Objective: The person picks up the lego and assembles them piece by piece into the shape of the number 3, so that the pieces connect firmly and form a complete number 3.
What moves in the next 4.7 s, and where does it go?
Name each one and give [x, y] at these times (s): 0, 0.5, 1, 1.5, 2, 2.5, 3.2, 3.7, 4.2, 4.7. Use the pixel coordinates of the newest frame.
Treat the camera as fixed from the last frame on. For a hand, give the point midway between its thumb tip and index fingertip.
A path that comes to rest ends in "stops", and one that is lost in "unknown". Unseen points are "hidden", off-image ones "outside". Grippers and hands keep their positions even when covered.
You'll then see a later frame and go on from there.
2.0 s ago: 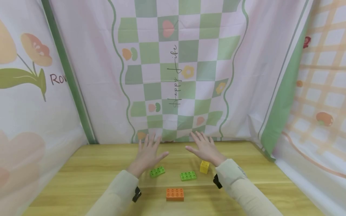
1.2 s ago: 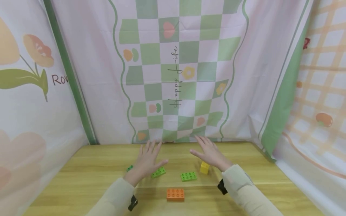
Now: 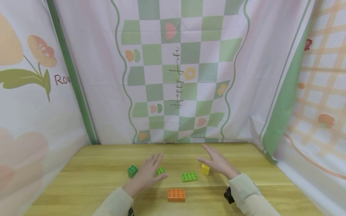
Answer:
yellow square brick: [205, 170] [205, 170] [205, 170] [205, 170] [205, 170] [205, 170] [206, 168] [205, 166] [203, 164] [199, 163]
left hand: [172, 163] [174, 170] [176, 177] [177, 182] [178, 187] [179, 193] stops
right hand: [207, 150] [209, 154] [211, 158] [213, 162] [213, 164] [213, 165] [213, 166] [213, 165] [211, 163] [206, 161]

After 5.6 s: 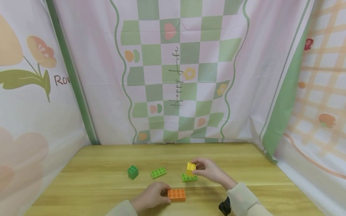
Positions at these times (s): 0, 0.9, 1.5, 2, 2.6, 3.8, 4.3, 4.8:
yellow square brick: [191, 169] [185, 177] [182, 185] [181, 188] stops
right hand: [198, 167] [191, 175] [188, 182] [188, 185] [187, 187] stops

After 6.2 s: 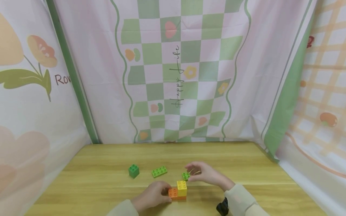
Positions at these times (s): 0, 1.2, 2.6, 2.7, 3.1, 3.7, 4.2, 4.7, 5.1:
light green flat plate: [187, 176] [187, 176] [190, 176] [190, 176] [190, 175] [191, 172] [190, 170] [188, 170] [186, 170]
right hand: [194, 173] [200, 170] [200, 175] [200, 175] [200, 175] [201, 172] [200, 170] [197, 169] [195, 170]

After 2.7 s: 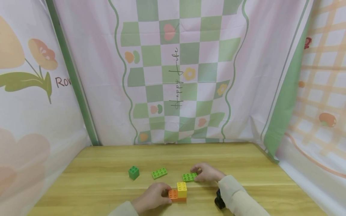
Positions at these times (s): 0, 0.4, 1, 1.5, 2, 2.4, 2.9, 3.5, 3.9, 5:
light green flat plate: [190, 177] [190, 177] [191, 173] [189, 171] [187, 171] [185, 171] [182, 173] [180, 177] [178, 180] [177, 183]
right hand: [200, 176] [200, 176] [201, 173] [200, 171] [197, 170] [195, 171] [193, 172] [190, 176] [189, 179] [188, 182]

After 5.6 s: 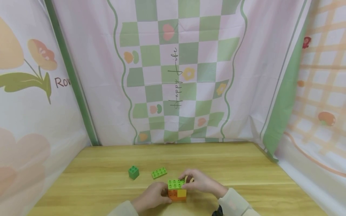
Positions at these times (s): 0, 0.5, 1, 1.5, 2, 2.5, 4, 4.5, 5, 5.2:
left hand: [179, 197] [179, 198] [179, 198] [179, 197] [179, 197] [179, 197] [173, 186] [170, 175] [162, 164] [159, 163]

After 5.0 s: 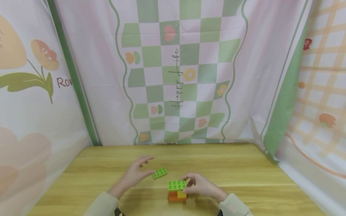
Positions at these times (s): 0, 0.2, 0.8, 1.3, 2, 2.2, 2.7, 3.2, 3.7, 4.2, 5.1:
dark green square brick: [134, 173] [134, 173] [134, 173] [134, 173] [134, 173] [134, 173] [135, 172] [136, 171] [142, 168] [150, 165] [167, 167]
left hand: [162, 164] [159, 163] [150, 161] [143, 163] [142, 167] [140, 168] [142, 171] [144, 169] [149, 165] [158, 163] [174, 165]

